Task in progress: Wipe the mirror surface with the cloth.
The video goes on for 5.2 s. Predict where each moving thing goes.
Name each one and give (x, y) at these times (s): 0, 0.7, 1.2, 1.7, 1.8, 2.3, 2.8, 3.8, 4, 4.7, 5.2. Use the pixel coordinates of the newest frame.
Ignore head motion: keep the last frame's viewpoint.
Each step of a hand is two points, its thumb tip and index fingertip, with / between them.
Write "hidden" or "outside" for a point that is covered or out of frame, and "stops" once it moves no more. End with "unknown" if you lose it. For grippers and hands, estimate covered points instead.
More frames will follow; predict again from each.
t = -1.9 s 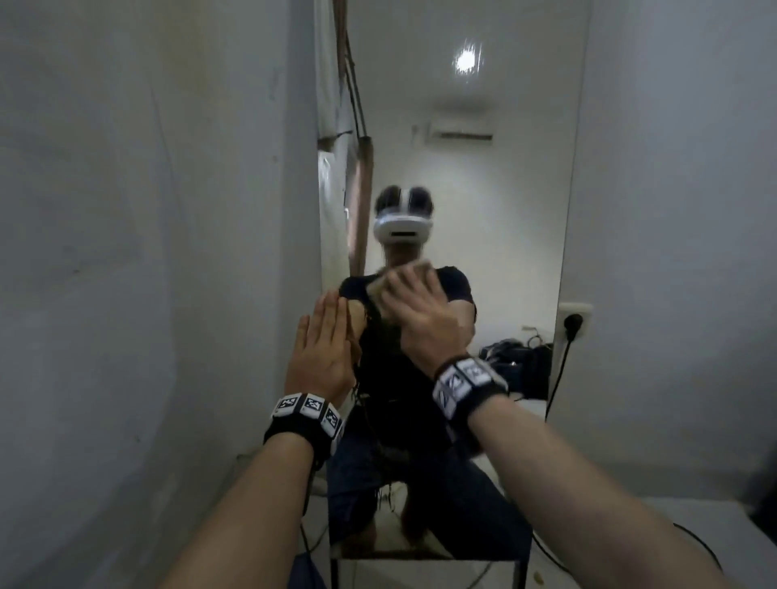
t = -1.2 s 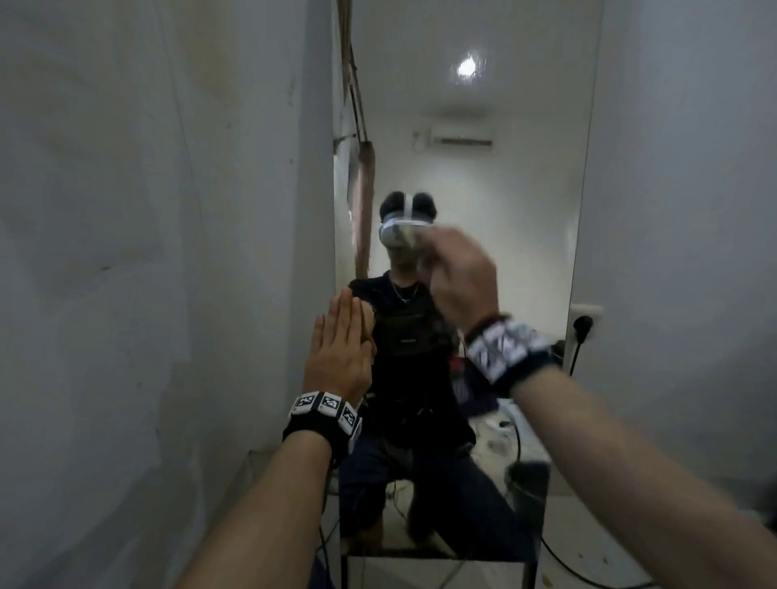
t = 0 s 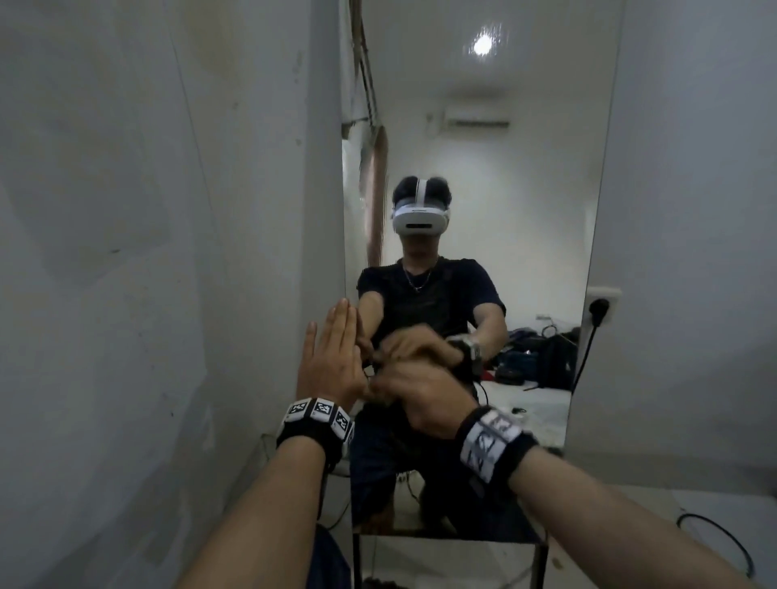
brown cloth: (379, 383) (389, 479) (381, 385) (376, 511) (371, 508) (440, 392) (419, 517) (400, 441) (388, 507) (461, 414) (436, 569)
left hand: (352, 352)/(349, 312) (344, 355)/(346, 310) (345, 353)/(347, 310) (351, 359)/(351, 314) (351, 361)/(349, 316) (388, 456)/(376, 411) (383, 455)/(372, 411) (351, 463)/(371, 418) (348, 460)/(370, 415) (365, 467)/(376, 423) (369, 469)/(374, 425)
right hand: (390, 391)/(371, 385) (397, 511)/(377, 496) (373, 414)/(356, 399) (374, 547)/(358, 541) (377, 526)/(358, 510) (442, 410)/(424, 393) (417, 548)/(396, 523) (397, 463)/(385, 442) (393, 534)/(371, 508) (461, 437)/(444, 417) outside/(429, 572)

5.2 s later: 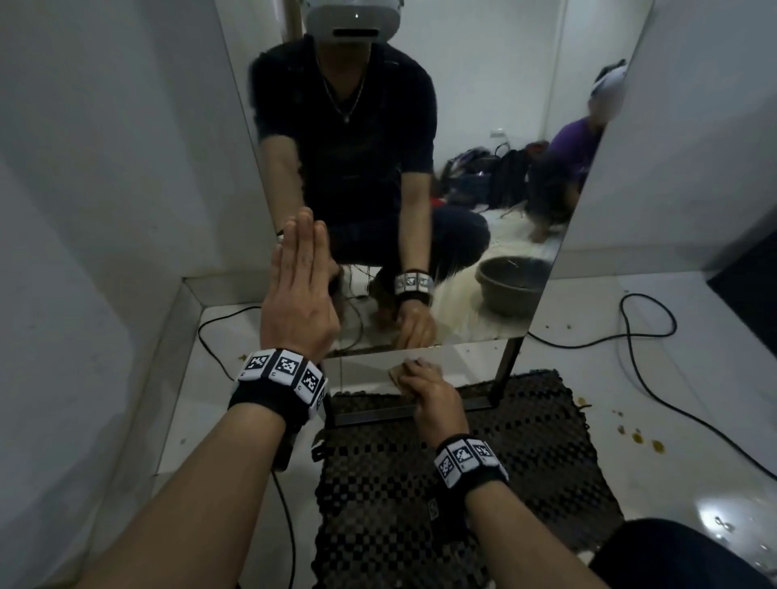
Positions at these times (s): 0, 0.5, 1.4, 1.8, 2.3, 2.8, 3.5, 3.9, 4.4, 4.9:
brown cloth: (407, 375) (479, 209) (575, 88) (488, 340) (633, 91) (510, 331) (429, 340) (407, 351) (537, 234) (492, 320)
left hand: (313, 284)/(310, 223) (332, 277)/(310, 225) (349, 278)/(311, 227) (347, 280)/(312, 226) (345, 285)/(311, 229) (346, 283)/(312, 230) (343, 281)/(310, 228) (339, 285)/(311, 230) stops
right hand: (419, 395)/(399, 379) (485, 240)/(463, 217) (584, 135)/(569, 89) (490, 371)/(470, 343) (624, 144)/(622, 91) (509, 359)/(491, 334) (425, 366)/(428, 327) (411, 367)/(402, 337) (534, 268)/(514, 242) (502, 347)/(489, 316)

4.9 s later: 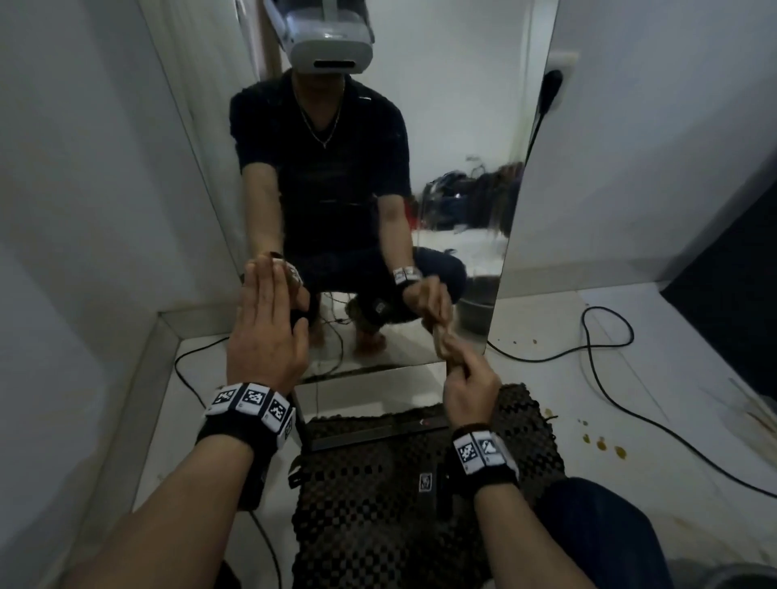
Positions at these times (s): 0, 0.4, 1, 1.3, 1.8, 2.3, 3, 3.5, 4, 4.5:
brown cloth: (446, 341) (389, 210) (358, 351) (311, 220) (326, 389) (500, 63) (473, 290) outside outside (534, 73)
left hand: (300, 318)/(270, 267) (298, 318)/(272, 268) (292, 320)/(271, 268) (273, 339)/(259, 282) (276, 338)/(257, 282) (328, 212)/(298, 136) (327, 210)/(292, 135) (271, 75)/outside (281, 25)/outside (278, 8)/outside
right hand: (457, 366)/(442, 338) (394, 250)/(373, 214) (378, 377)/(354, 350) (319, 262)/(292, 234) (344, 399)/(321, 387) (509, 106)/(475, 77) (484, 305)/(461, 293) outside outside (529, 130)/(496, 79)

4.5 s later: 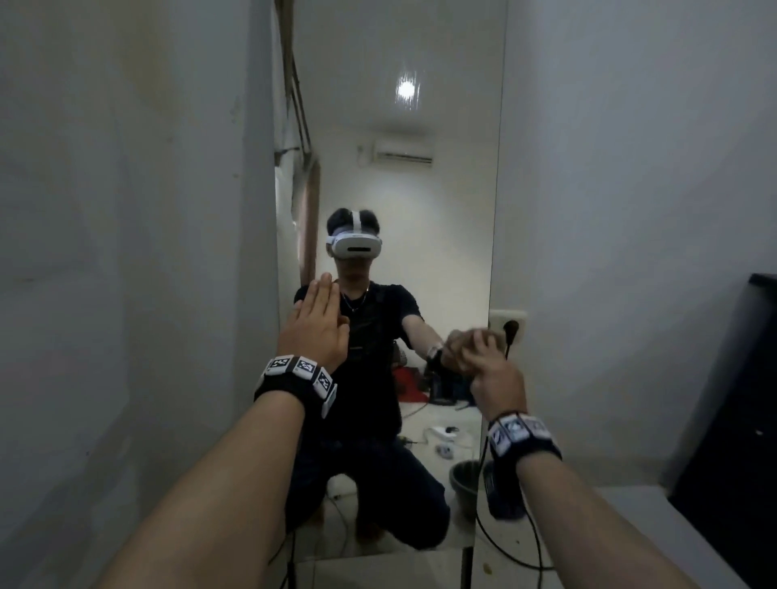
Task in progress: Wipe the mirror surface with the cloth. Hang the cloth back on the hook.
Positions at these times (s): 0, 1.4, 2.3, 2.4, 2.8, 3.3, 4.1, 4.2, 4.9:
brown cloth: (478, 346) (391, 41) outside outside outside outside outside outside outside
left hand: (342, 321)/(332, 279) (360, 31)/(363, 68) outside outside outside outside outside outside outside
right hand: (479, 376)/(457, 347) (395, 48)/(384, 33) outside outside outside outside outside outside outside

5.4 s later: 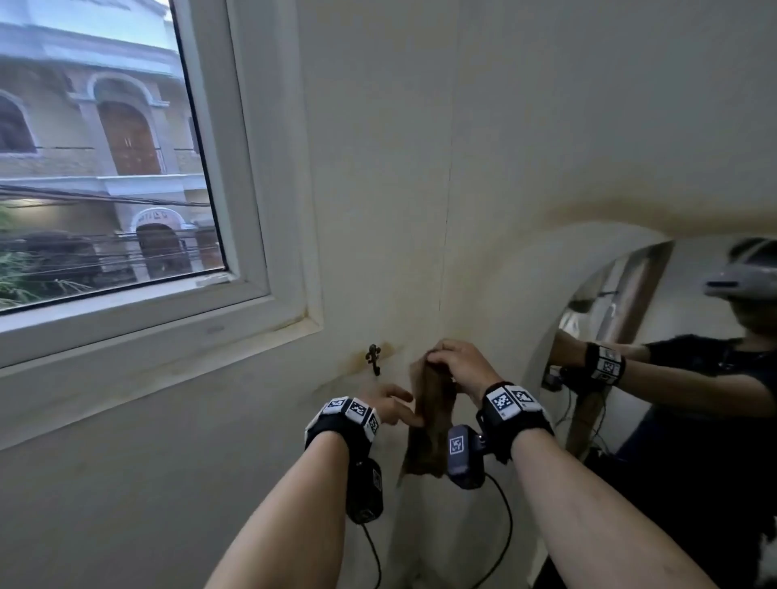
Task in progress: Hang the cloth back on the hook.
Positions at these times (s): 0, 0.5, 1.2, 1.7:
brown cloth: (430, 415) (408, 407) (390, 409) (389, 385)
left hand: (418, 421)/(413, 400) (397, 403)/(400, 398) (379, 383)/(387, 374) (367, 360)/(364, 358)
right hand: (428, 359)/(430, 362) (439, 347)/(437, 353) (390, 379)/(384, 376) (381, 357)/(379, 360)

